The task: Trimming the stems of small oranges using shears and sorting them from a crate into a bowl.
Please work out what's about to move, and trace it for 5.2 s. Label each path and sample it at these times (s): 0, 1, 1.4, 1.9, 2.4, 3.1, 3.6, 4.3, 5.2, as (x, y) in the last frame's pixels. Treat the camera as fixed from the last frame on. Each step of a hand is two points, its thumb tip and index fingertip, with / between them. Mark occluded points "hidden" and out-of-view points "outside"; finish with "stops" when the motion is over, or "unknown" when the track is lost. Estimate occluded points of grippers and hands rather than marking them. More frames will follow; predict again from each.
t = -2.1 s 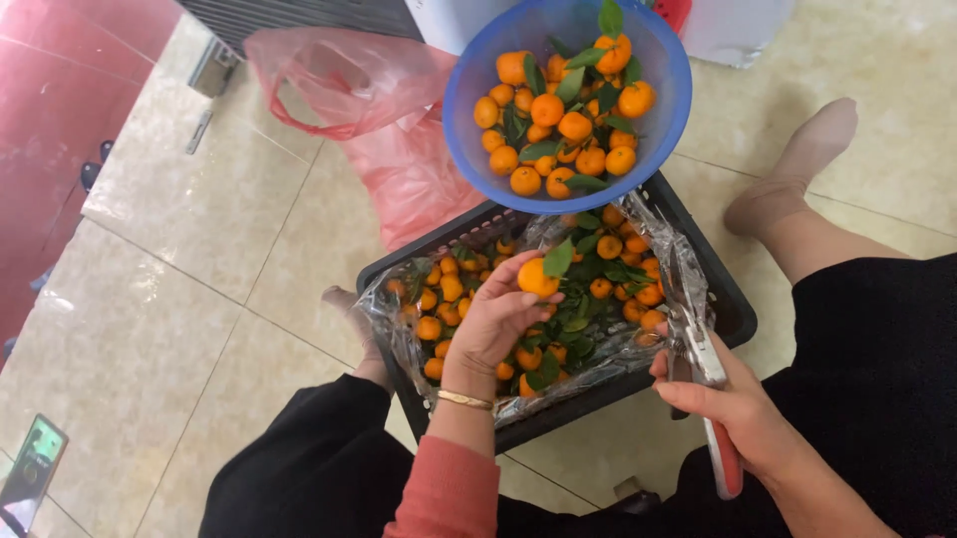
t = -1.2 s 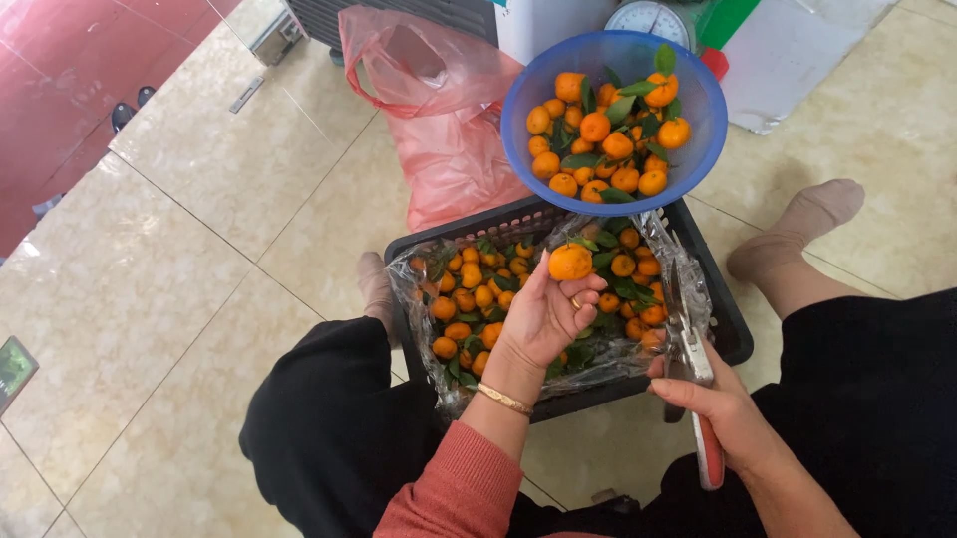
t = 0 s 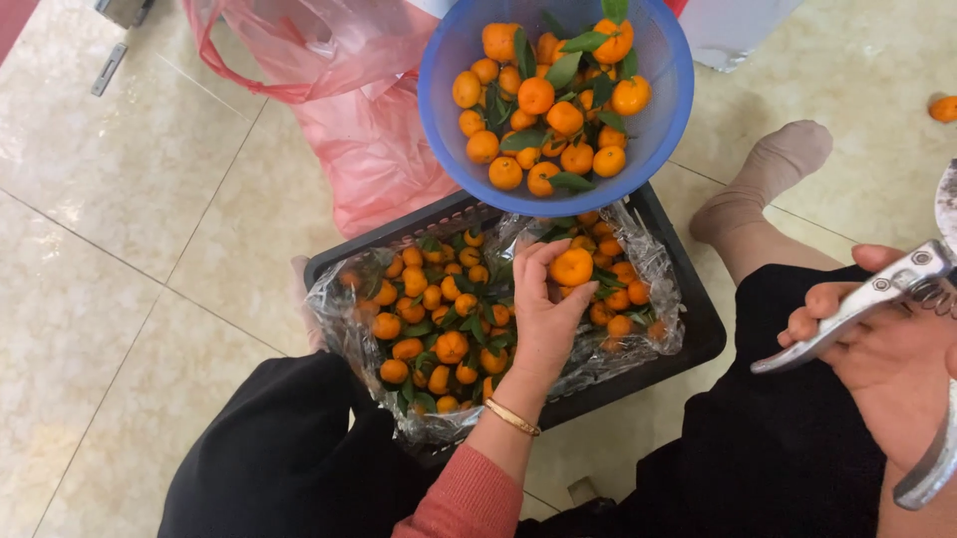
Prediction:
metal pruning shears with red grip: (927, 284) (938, 275) (910, 294) (851, 351) (874, 330) (930, 280) (871, 298) (887, 280) (889, 301)
small orange with a leaf: (570, 267) (589, 314) hidden hidden hidden hidden hidden hidden hidden
small orange: hidden hidden hidden hidden hidden hidden hidden (504, 264) (526, 288)
left hand: (592, 290)/(568, 246) (597, 317)/(585, 303) (605, 266)/(590, 250) (495, 244)/(496, 246) (505, 249)/(503, 243) (550, 287)/(557, 285) (494, 259)/(490, 261) (504, 280)/(500, 241) (511, 287)/(527, 259)
right hand: (937, 333)/(866, 248) (921, 348)/(856, 249) (928, 349)/(870, 261) (879, 396)/(851, 288) (888, 335)/(861, 277) (896, 344)/(844, 254) (880, 361)/(849, 253) (863, 343)/(829, 242) (858, 367)/(816, 276)

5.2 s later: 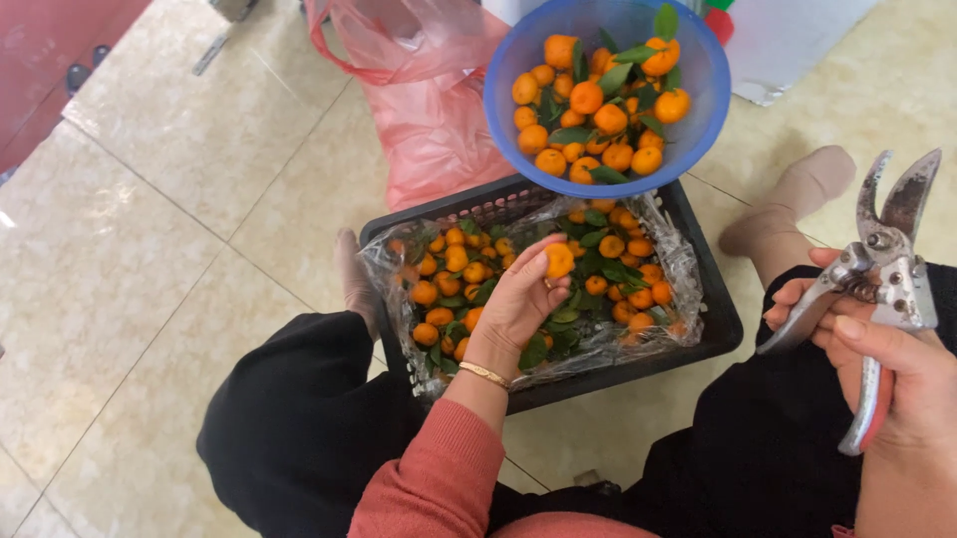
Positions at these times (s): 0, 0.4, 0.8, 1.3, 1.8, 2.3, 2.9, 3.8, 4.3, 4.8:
metal pruning shears with red grip: (879, 273) (894, 286) (876, 303) (864, 304) (871, 267) (833, 289) (850, 309) (842, 346) (827, 355) (836, 382)
small orange: (556, 260) (583, 275) hidden hidden hidden hidden hidden hidden hidden hidden
small yellowish orange: hidden hidden hidden hidden (562, 247) (602, 242) (590, 234) (603, 221) (562, 90) (562, 85)
left hand: (543, 256)/(559, 236) (578, 262)/(581, 269) (538, 270)/(526, 274) (510, 264)/(506, 268) (557, 265)/(560, 238) (578, 254)/(593, 215) (555, 230)/(603, 220) (570, 222)/(593, 222) (562, 127)/(551, 109) (517, 290)/(513, 295)
right hand: (849, 328)/(818, 255) (866, 338)/(831, 265) (866, 368)/(842, 275) (854, 375)/(832, 282) (842, 327)/(812, 250) (800, 359)/(776, 263) (810, 382)/(785, 286) (809, 427)/(795, 312) (783, 436)/(783, 322) (870, 521)/(830, 333)

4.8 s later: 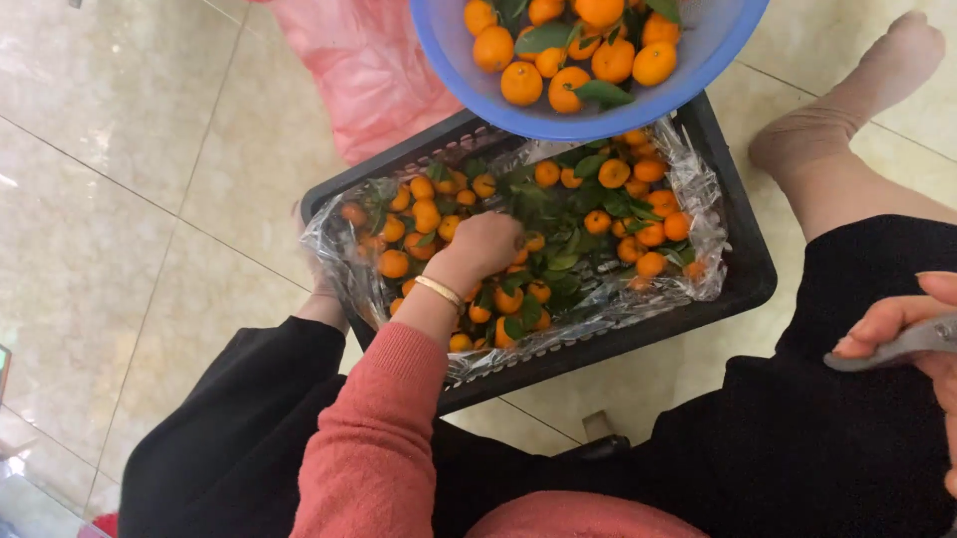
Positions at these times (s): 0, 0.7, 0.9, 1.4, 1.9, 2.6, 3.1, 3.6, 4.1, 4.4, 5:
metal pruning shears with red grip: (915, 344) outside outside (953, 298) (951, 290) (937, 299) (912, 311) (947, 327) (904, 322) (944, 301) (926, 292)
small round orange: hidden (558, 227) (566, 225) (578, 229) (530, 205) (523, 176) (567, 19) outside hidden hidden hidden
left hand: (511, 245)/(508, 249) (554, 239)/(552, 222) (550, 248)/(566, 191) (567, 261)/(556, 151) (492, 203)/(521, 151) (478, 165)/(545, 144) outside outside (499, 288)/(530, 272) (608, 212)/(633, 186) outside
right hand: (941, 506)/(916, 282) (906, 442)/(895, 255) (878, 417)/(859, 252) (878, 395)/(867, 242) (879, 382)/(877, 244) (876, 395)/(867, 257) (857, 409)/(842, 268) (882, 434)/(867, 274) (847, 444)/(843, 290) (912, 318)/(865, 265) (893, 291)/(831, 289)

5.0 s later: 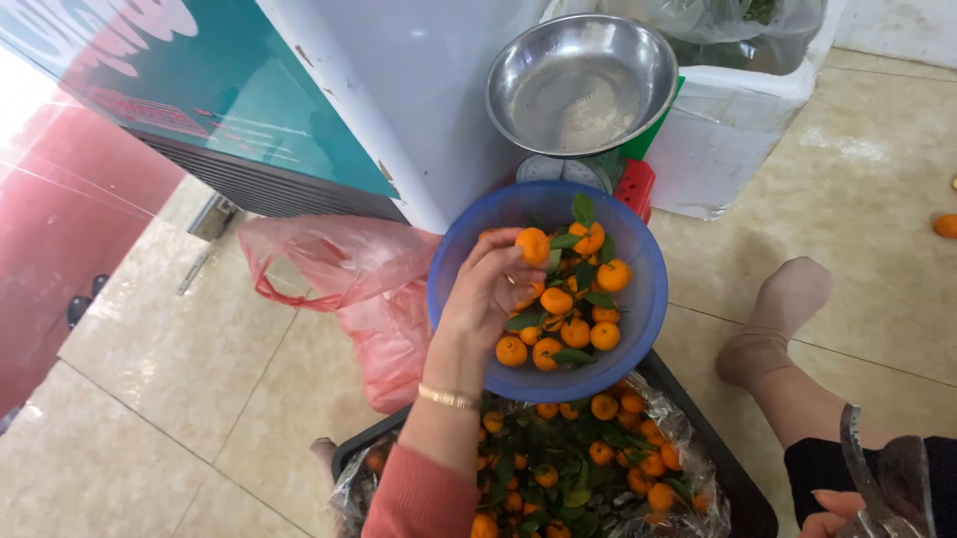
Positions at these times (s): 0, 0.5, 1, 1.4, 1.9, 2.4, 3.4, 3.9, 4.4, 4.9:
metal pruning shears with red grip: (890, 493) (855, 463) (859, 458) (863, 454) (866, 457) (909, 500) (910, 506) (854, 470) (839, 467) (847, 451)
small orange with dark spots: (531, 247) (542, 293) (546, 318) (554, 313) (544, 312) (640, 482) hidden hidden hidden hidden
left hand: (521, 251)/(521, 234) (516, 306)/(525, 271) (518, 326)/(531, 288) (537, 340)/(545, 273) (532, 340)/(535, 275) (630, 472)/(640, 460) (623, 420)/(604, 398) (629, 371)/(595, 307) (493, 456)/(495, 452) (518, 475)/(521, 452)
right hand: (861, 493)/(809, 490) (951, 408)/(888, 431) unknown

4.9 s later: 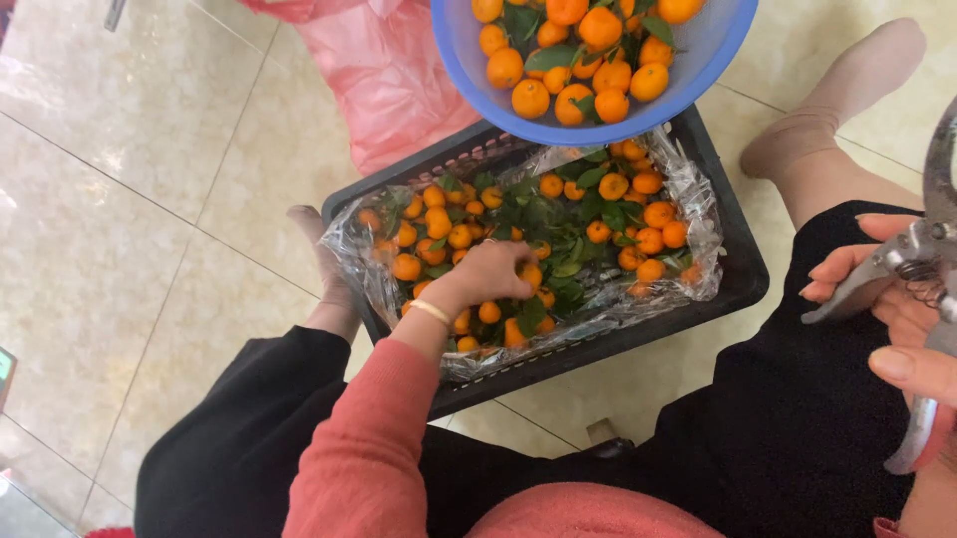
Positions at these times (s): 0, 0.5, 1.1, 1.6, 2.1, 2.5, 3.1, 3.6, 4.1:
metal pruning shears with red grip: (927, 266) (941, 273) (942, 297) (952, 301) (950, 314) outside outside outside (940, 304)
orange with stem and long leaves: (528, 276) (572, 239) (584, 227) (578, 219) (568, 241) (584, 243) (573, 259) hidden hidden
left hand: (522, 289)/(526, 270) (551, 266)/(574, 192) (562, 240)/(588, 189) (548, 216)/(590, 191) (550, 224)/(590, 195) (553, 219)/(606, 211) (563, 233)/(579, 233) (580, 209)/(574, 201) (545, 303)/(539, 298)
right hand: (880, 366)/(872, 217) (873, 367)/(866, 230) (875, 391)/(868, 255) (876, 396)/(875, 258) (879, 408)/(878, 270) (875, 413)/(878, 268) (885, 403)/(884, 264) (915, 418)/(907, 258) (879, 416)/(878, 255)

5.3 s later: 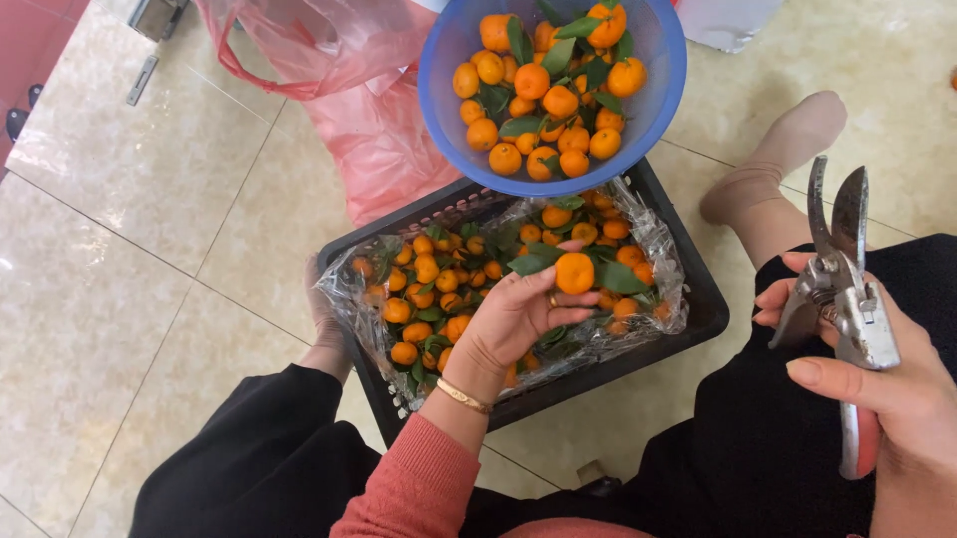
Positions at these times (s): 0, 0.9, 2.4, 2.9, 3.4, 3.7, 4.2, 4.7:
metal pruning shears with red grip: (842, 296) (862, 315) (832, 312) (827, 297) (829, 309) (827, 318) (832, 330) (824, 330)
small orange with a short leaf: hidden hidden (473, 257) (469, 262) (500, 256) (522, 256) hidden hidden
left hand: (551, 271)/(575, 245) (499, 249)/(500, 250) (467, 260)/(473, 243) (455, 264)/(470, 239) (502, 269)/(495, 243) (522, 267)/(515, 243) (539, 247)/(533, 244) (527, 265)/(527, 237)
right hand: (798, 376)/(793, 263) (815, 405)/(810, 275) (780, 390)/(790, 273) (801, 384)/(799, 268) (800, 397)/(800, 277) (793, 402)/(796, 280) (786, 424)/(794, 289) (784, 418)/(788, 288)

